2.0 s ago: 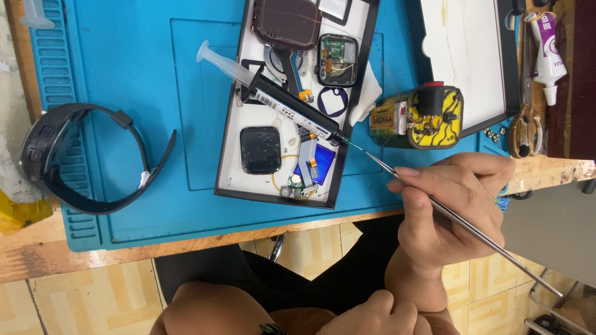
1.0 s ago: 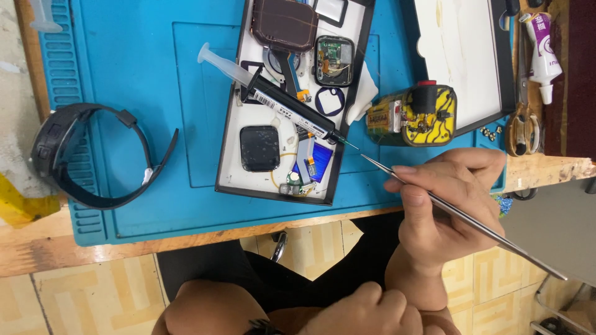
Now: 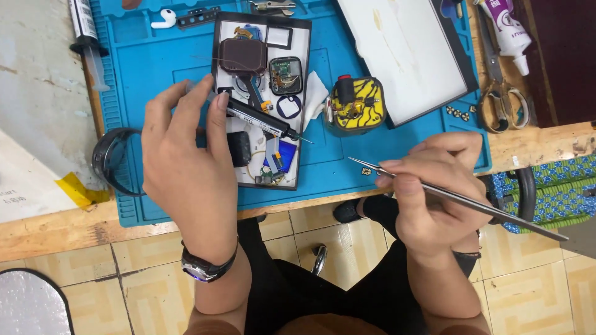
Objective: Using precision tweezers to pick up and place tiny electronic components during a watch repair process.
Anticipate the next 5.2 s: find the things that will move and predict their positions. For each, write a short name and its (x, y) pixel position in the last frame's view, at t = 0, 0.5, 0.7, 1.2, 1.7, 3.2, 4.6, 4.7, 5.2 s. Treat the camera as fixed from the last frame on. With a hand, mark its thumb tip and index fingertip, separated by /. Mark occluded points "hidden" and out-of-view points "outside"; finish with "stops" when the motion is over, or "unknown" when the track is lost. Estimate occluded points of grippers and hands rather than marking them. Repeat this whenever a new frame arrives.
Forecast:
long thin pointed metal tool: (458, 197) (416, 179) (410, 177) (407, 177) (406, 176) (404, 176) (519, 168) (515, 172) (497, 176)
left hand: (217, 96)/(209, 78) (216, 93)/(225, 84) (218, 92)/(225, 83) (220, 91)/(226, 84) (220, 91)/(225, 84) (219, 91)/(225, 85) (237, 172)/(247, 162) (294, 229)/(299, 199) (383, 185)/(387, 169)
right hand: (404, 171)/(387, 164) (357, 152)/(354, 150) (352, 154)/(350, 150) (349, 153)/(345, 151) (348, 154)/(344, 152) (346, 154)/(342, 151) (452, 162)/(434, 162) (448, 164)/(434, 164) (442, 170)/(431, 164)

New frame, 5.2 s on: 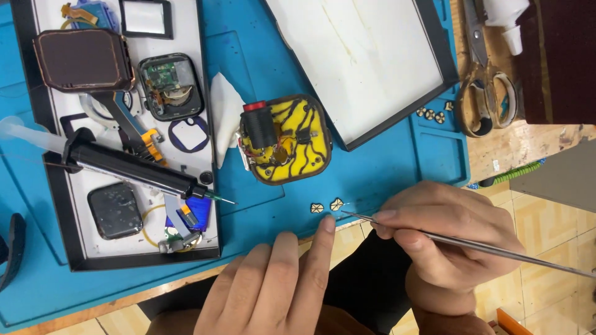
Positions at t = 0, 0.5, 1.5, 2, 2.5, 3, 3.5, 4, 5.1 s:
long thin pointed metal tool: (480, 247) (466, 246) (457, 246) (458, 245) (459, 245) stops
right hand: (401, 231)/(387, 212) (389, 224)/(383, 209) stops

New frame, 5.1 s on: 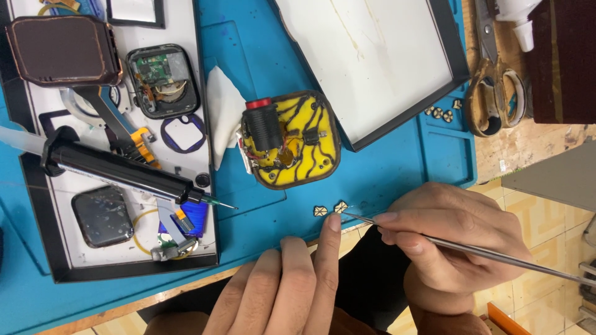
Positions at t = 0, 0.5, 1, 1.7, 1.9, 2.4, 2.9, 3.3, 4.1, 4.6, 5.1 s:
long thin pointed metal tool: (481, 251) (482, 250) (482, 252) (581, 279) outside outside outside (337, 334) (336, 333) (339, 329) (425, 316)
left hand: (326, 236)/(335, 217) (327, 236)/(335, 217) (328, 238)/(334, 218) (328, 306)/(324, 278) outside (164, 320)/(75, 261) (170, 294)/(58, 223) (171, 296)/(64, 226) (173, 295)/(75, 226) (173, 298)/(64, 233) outside/(172, 326)
right hand: (401, 231)/(388, 213) (402, 232)/(389, 213) (402, 232)/(388, 214) (485, 269)/(441, 246) outside (287, 316)/(286, 275) (252, 291)/(257, 251) (249, 289)/(256, 252) (248, 290)/(255, 251) (250, 284)/(256, 248) (347, 293)/(327, 248)

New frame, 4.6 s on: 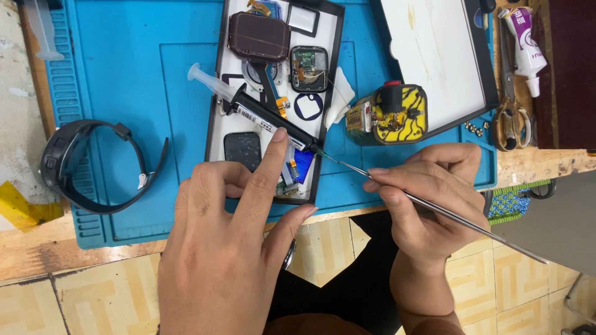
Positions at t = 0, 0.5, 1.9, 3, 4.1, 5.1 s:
long thin pointed metal tool: (444, 211) (500, 202) (516, 201) stops
left hand: (308, 204)/(278, 133) (332, 243)/(310, 220) (391, 197)/(405, 181) stops
right hand: (385, 183)/(376, 173) (454, 185)/(425, 176) (467, 185)/(451, 181) stops

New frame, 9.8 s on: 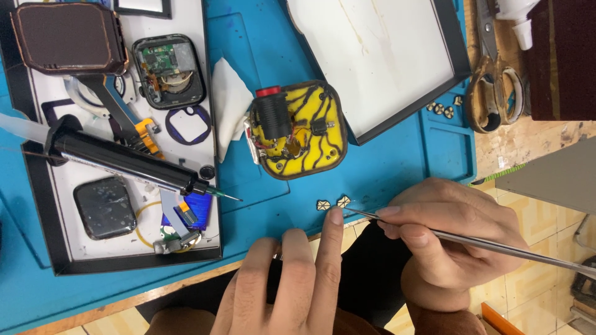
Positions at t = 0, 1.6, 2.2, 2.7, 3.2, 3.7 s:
long thin pointed metal tool: (481, 244) outside outside (356, 332) (354, 327) (349, 325)

